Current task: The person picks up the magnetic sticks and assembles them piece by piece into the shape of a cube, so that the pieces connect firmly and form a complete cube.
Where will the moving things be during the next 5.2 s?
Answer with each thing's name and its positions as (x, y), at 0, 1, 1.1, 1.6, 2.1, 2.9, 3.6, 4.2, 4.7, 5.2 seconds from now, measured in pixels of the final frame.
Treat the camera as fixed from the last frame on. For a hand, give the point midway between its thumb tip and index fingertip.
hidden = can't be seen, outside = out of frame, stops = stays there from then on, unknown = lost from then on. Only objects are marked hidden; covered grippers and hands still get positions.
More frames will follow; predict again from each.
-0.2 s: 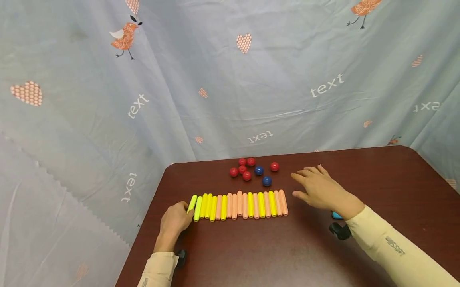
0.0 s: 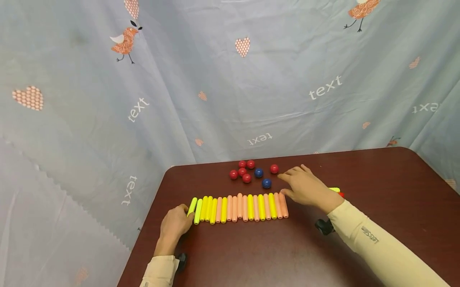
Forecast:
lime green magnetic stick: (192, 207) (191, 207) (190, 208) (189, 207) (189, 208) (191, 209) (190, 210) (191, 209) (206, 208) (232, 214)
blue magnetic ball: (267, 183) (266, 184) (266, 185) (259, 189) (253, 189) (255, 194) hidden hidden (250, 179) (236, 197)
left hand: (180, 211) (179, 213) (178, 214) (177, 215) (177, 215) (178, 217) (178, 217) (179, 216) (196, 217) (222, 222)
right hand: (271, 184) (255, 184) (254, 185) (250, 186) (242, 190) (244, 194) (246, 197) (247, 190) (236, 182) (223, 198)

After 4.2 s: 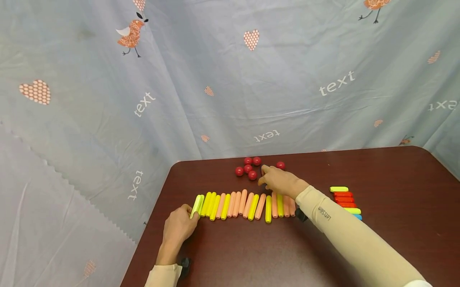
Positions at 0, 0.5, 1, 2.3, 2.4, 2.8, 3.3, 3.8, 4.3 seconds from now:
lime green magnetic stick: (196, 206) (212, 204) (238, 212) (253, 258) stops
blue magnetic ball: hidden (256, 177) (241, 195) (251, 231) stops
peach magnetic stick: (293, 207) (293, 207) (293, 207) (293, 207) (293, 207) (293, 207) (297, 205) (304, 216) (286, 233)
left hand: (184, 212) (201, 213) (227, 219) (243, 230) (242, 230) (244, 232) (244, 232) (249, 231) (249, 232)
right hand: (253, 187) (241, 179) (228, 195) (237, 226) (237, 226) (252, 220) (287, 205) (290, 211) (273, 230)

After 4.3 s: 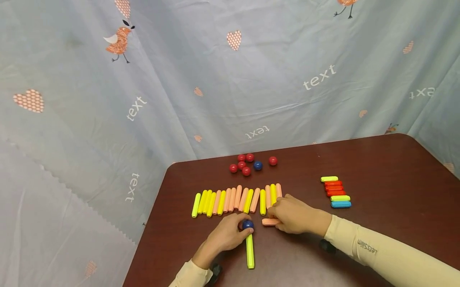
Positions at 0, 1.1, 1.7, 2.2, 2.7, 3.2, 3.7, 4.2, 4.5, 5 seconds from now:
lime green magnetic stick: (250, 251) (256, 259) (268, 266) (268, 268) (268, 266) (267, 259) (270, 261) (272, 266) (265, 274) (268, 273)
blue magnetic ball: (248, 226) hidden (245, 256) (245, 257) (244, 260) (244, 260) (246, 263) (247, 266) (241, 271) (243, 273)
peach magnetic stick: (273, 222) (256, 229) (254, 232) (252, 237) (247, 238) (243, 235) (245, 237) (247, 240) (244, 245) (243, 248)
red magnetic ball: (273, 161) (273, 161) (273, 161) (273, 161) (272, 164) (274, 170) (248, 209) (246, 218) (243, 220) (243, 222)
peach magnetic stick: (279, 191) (279, 191) (279, 191) (279, 191) (279, 191) (279, 191) (279, 191) (279, 191) (279, 191) (278, 202)
left hand: (243, 225) (245, 232) (247, 228) (248, 222) (244, 221) (237, 219) (234, 218) (236, 220) (238, 216) (239, 221)
right hand: (266, 222) (246, 225) (266, 193) (269, 167) (262, 166) (261, 173) (236, 209) (232, 215) (232, 218) (266, 199)

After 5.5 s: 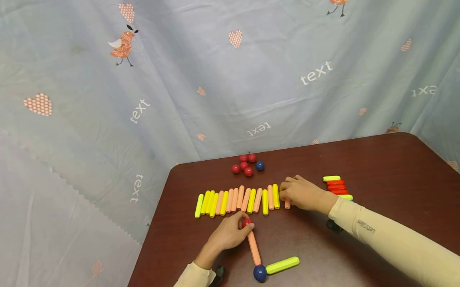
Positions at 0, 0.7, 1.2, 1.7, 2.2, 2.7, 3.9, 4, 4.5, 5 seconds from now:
lime green magnetic stick: (282, 265) (285, 270) (285, 271) (285, 272) (283, 274) stops
peach magnetic stick: (287, 203) (277, 212) (270, 222) (268, 224) (268, 227) (274, 228) stops
blue magnetic ball: (260, 166) (260, 166) (260, 166) (260, 166) (260, 166) (260, 166) (261, 168) (262, 169) (276, 172) (286, 200)
left hand: (242, 222) (247, 224) (250, 222) (253, 222) (255, 227) stops
right hand: (276, 202) (268, 211) (261, 221) (258, 223) (255, 225) (254, 213) (249, 171) (250, 171) (263, 175) (272, 201)

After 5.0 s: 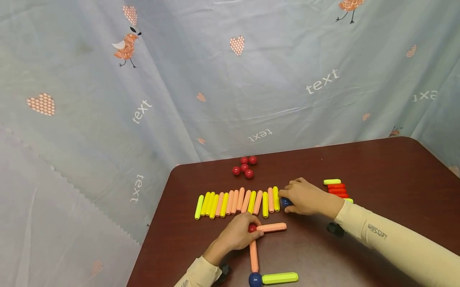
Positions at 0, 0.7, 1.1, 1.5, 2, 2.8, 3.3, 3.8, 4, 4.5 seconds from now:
blue magnetic ball: (286, 203) (289, 223) (290, 226) (290, 228) (291, 230) (291, 230) (290, 227) stops
yellow magnetic stick: (276, 199) (276, 199) (276, 199) (276, 199) (276, 199) (283, 212) (293, 212) (302, 247) (302, 254) (299, 253)
right hand: (272, 203) (276, 225) (278, 228) (278, 230) (277, 218) (272, 208) (283, 212) (287, 236) (287, 243) (287, 243)

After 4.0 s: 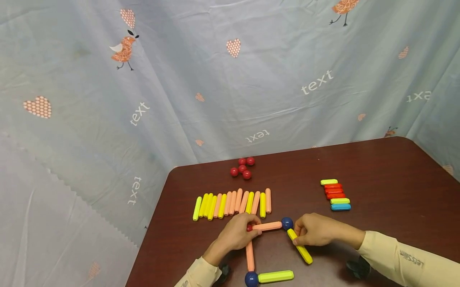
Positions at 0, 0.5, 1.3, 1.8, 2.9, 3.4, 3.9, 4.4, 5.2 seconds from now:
lime green magnetic stick: (276, 277) (275, 277) (295, 275) (309, 263) (304, 263) stops
blue magnetic ball: (252, 279) (251, 279) (287, 284) (312, 286) hidden hidden hidden hidden outside
peach magnetic stick: (250, 255) (249, 255) (261, 271) (286, 286) hidden hidden hidden hidden outside
red magnetic ball: (250, 227) (250, 227) (247, 253) (260, 282) hidden hidden hidden hidden outside
peach magnetic stick: (267, 226) (267, 226) (264, 232) (261, 259) (257, 267) stops
blue magnetic ball: (287, 224) (288, 224) (276, 221) (261, 232) (255, 237) (254, 238) (255, 238) (254, 238) (254, 235)
yellow magnetic stick: (300, 246) (297, 247) (293, 237) (279, 233) (275, 236) (274, 236) (275, 237) (274, 237) (274, 233)
red magnetic ball: (247, 175) (247, 175) (247, 175) (247, 175) (247, 175) (245, 174) (243, 178) (244, 179) (292, 221)
left hand: (251, 229) (251, 229) (254, 230) (256, 232) (255, 240) (254, 240) (255, 241) (255, 241) (255, 236)
right hand: (286, 241) (286, 242) (279, 233) (267, 235) (239, 178) (237, 174) (233, 177) (234, 179) (278, 224)

